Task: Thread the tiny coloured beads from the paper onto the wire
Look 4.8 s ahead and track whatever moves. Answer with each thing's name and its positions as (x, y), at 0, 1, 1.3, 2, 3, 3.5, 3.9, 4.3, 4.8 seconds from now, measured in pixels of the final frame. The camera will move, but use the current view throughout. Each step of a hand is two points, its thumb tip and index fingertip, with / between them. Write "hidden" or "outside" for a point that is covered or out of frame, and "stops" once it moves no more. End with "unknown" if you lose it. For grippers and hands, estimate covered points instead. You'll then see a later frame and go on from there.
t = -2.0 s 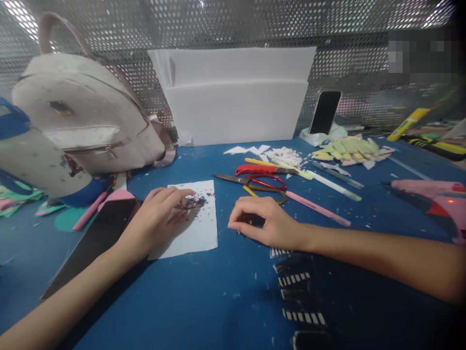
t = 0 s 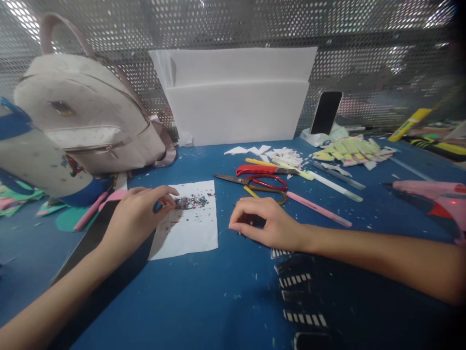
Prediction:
left hand: (173, 204)/(177, 197) (164, 201)/(173, 190) (169, 205)/(177, 192) (174, 200)/(185, 203) (178, 204)/(187, 198) (187, 218)/(199, 196) (189, 221)/(202, 203) (188, 215)/(193, 198) (188, 214)/(194, 198)

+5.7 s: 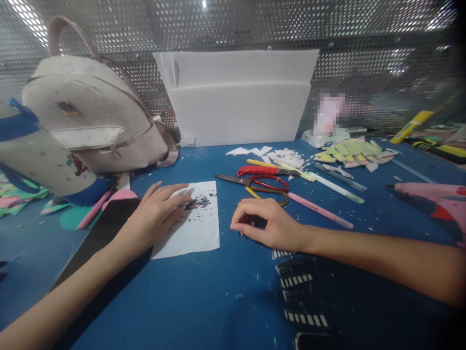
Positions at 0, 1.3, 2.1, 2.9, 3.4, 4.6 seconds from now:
thin beading wire: (226, 230) (226, 231) (227, 231) (227, 229) (242, 219) (241, 218)
left hand: (181, 207)/(192, 200) (184, 210)/(188, 210) (183, 208)/(184, 207) (197, 221)/(201, 225) (213, 244)/(218, 247) (209, 237)/(214, 239)
right hand: (235, 228)/(237, 232) (234, 228)/(238, 233) (235, 229)/(237, 233) (236, 227)/(238, 231) (246, 237)/(252, 244) (247, 230)/(253, 239)

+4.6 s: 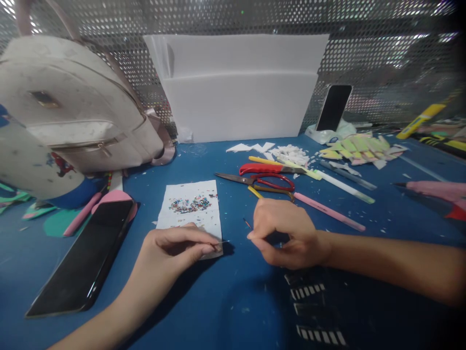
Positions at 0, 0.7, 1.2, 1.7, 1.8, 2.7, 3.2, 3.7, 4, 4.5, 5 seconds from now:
thin beading wire: (248, 225) (246, 226) (245, 226) (245, 226) (245, 226) (234, 253) (238, 265) (237, 254) (231, 254) (232, 247) (231, 247)
left hand: (211, 245)/(217, 249) (208, 242)/(211, 242) (206, 240)/(209, 241) (205, 240)/(208, 240) (205, 240)/(208, 240) (224, 262)/(230, 266) (236, 275)/(237, 278) (240, 304)/(250, 303) (233, 294)/(245, 300) (203, 243)/(209, 257) (194, 222)/(193, 226)
right hand: (255, 239)/(262, 249) (252, 242)/(258, 251) (252, 244)/(259, 252) (252, 246)/(260, 255) (251, 246)/(260, 254) (242, 254)/(242, 257) (243, 264)/(240, 265) (245, 244)/(241, 251) (241, 251)/(236, 254) (239, 245)/(240, 247) (240, 241)/(239, 244)

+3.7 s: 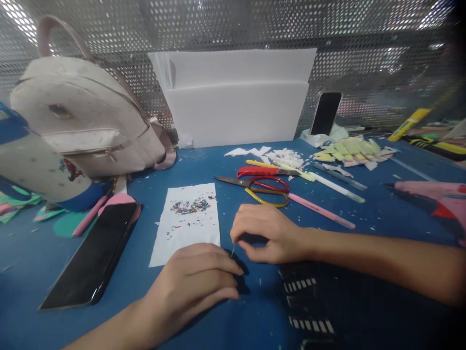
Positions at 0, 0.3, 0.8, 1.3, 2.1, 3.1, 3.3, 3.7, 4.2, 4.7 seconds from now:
thin beading wire: (233, 250) (228, 250) (229, 243) (227, 244) (237, 225) (238, 217) stops
left hand: (235, 294)/(244, 293) (229, 286)/(240, 290) (202, 239)/(207, 251) (194, 222)/(193, 225) (211, 240)/(206, 238) (210, 240)/(209, 233) (209, 240)/(208, 232) stops
right hand: (241, 240)/(237, 247) (236, 247)/(233, 250) (235, 242)/(235, 244) (235, 237)/(235, 240) (243, 224)/(244, 226) (244, 214)/(245, 217) (244, 215)/(245, 217) (245, 215)/(245, 217) (244, 215)/(246, 218) (243, 216)/(242, 219)

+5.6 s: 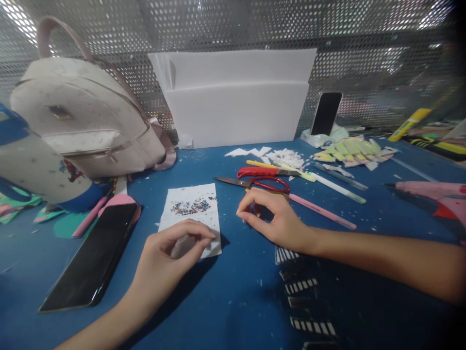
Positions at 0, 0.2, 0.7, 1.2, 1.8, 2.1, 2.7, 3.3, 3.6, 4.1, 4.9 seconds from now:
thin beading wire: (235, 217) (235, 217) (235, 218) (235, 220) (235, 222) (235, 222) (234, 221) (232, 227) (229, 233) stops
left hand: (206, 239)/(212, 241) (206, 238)/(212, 241) (205, 239)/(210, 241) (206, 238)/(209, 240) (206, 237)/(209, 239) (205, 234)/(204, 232) (206, 238)/(210, 241) (206, 238)/(211, 241) (208, 239)/(215, 242) (215, 243)/(219, 248) (211, 240)/(216, 243)
right hand: (241, 214)/(241, 217) (241, 215)/(241, 218) (241, 216)/(241, 219) (242, 219)/(241, 222) (242, 220)/(243, 223) (242, 220)/(241, 223) (240, 221)/(240, 223) (237, 227)/(235, 227) (235, 233)/(235, 233) (237, 235)/(236, 240) (237, 233)/(236, 238)

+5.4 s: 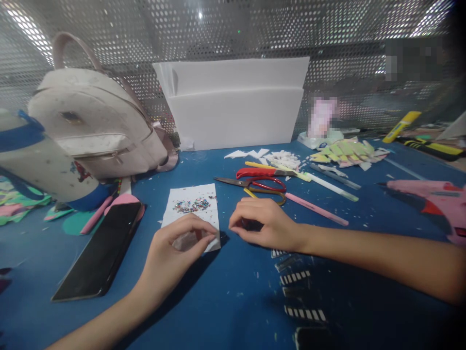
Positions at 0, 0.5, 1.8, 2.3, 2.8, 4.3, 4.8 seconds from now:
thin beading wire: (226, 229) (227, 245) (230, 247) (230, 245) (230, 245) (232, 232) (232, 232)
left hand: (210, 234)/(215, 237) (224, 247)/(222, 240) (229, 250)/(226, 241) (231, 247)/(226, 247) (229, 245)/(227, 250) (222, 257)/(226, 261) (223, 259)/(228, 263)
right hand: (234, 229)/(233, 233) (233, 248)/(229, 247) (235, 244)/(234, 247) (234, 243)/(234, 245) (235, 243)/(234, 247) (240, 223)/(237, 221) (240, 223)/(233, 227)

